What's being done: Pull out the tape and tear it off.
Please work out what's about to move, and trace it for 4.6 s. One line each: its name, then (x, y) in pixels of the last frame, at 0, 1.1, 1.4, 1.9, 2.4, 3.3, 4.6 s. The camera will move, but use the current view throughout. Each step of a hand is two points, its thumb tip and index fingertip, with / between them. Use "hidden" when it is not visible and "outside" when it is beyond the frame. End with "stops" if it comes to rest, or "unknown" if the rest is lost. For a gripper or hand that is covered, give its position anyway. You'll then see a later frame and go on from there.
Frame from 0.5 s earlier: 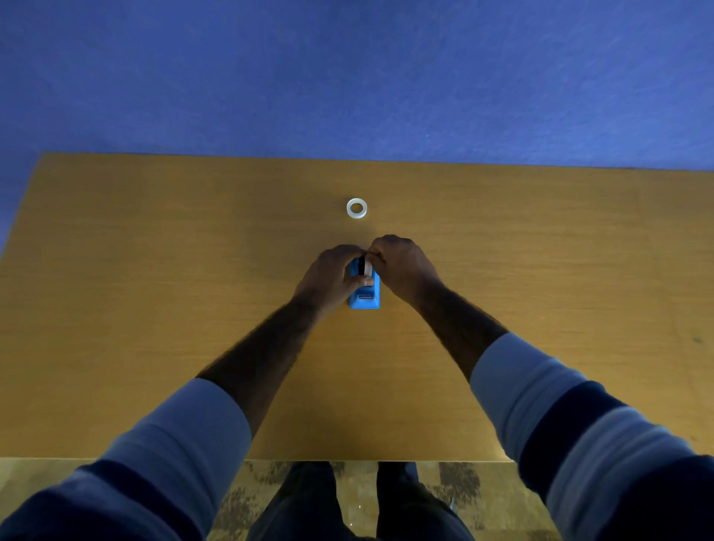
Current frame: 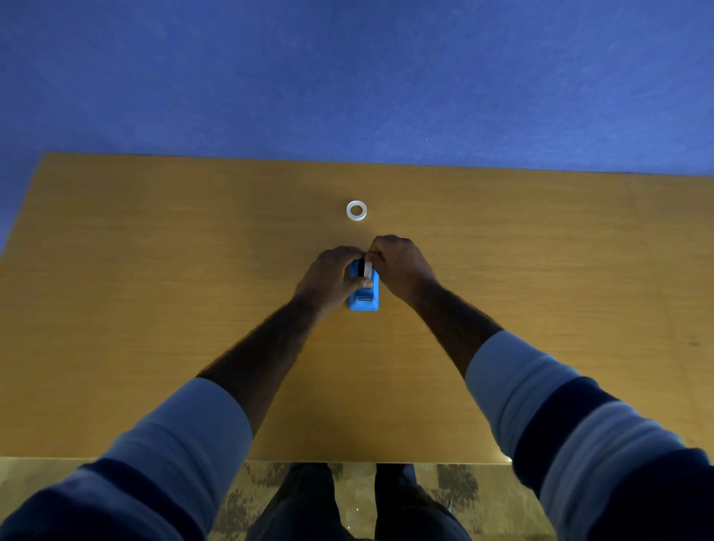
left hand: (368, 284)/(366, 261) (367, 283)/(366, 261) (367, 284)/(366, 260) (367, 285)/(366, 259) (367, 285)/(367, 259) (368, 285)/(366, 260) (353, 267)/(369, 257)
right hand: (371, 254)/(372, 262) (371, 260)/(372, 264) (373, 255)/(373, 262) (373, 260)/(373, 264) (377, 254)/(374, 259) (369, 257)/(372, 261) (373, 278)/(367, 287)

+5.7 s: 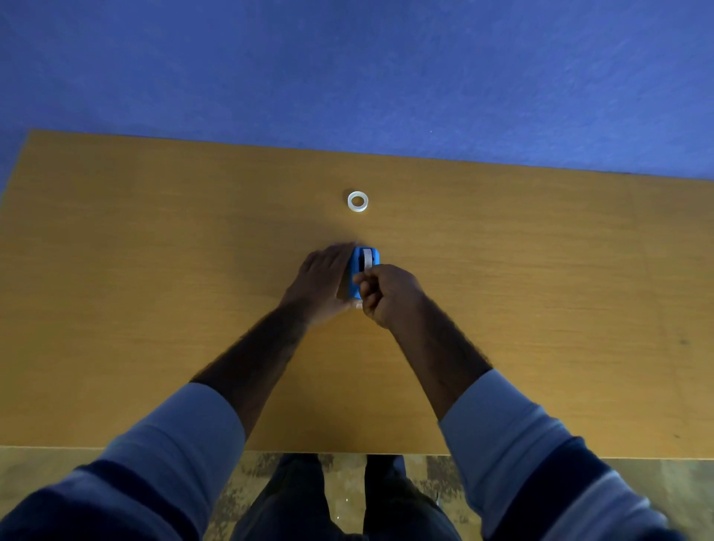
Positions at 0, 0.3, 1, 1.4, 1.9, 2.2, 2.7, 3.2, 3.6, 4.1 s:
right hand: (366, 280)/(356, 279) (365, 278)/(356, 276) (364, 287)/(355, 287) (364, 296)/(355, 296) (360, 299)/(355, 300) (362, 297)/(353, 301) (366, 297)/(353, 312) (361, 304)/(353, 317) (370, 281)/(353, 311) (367, 294)/(363, 313)

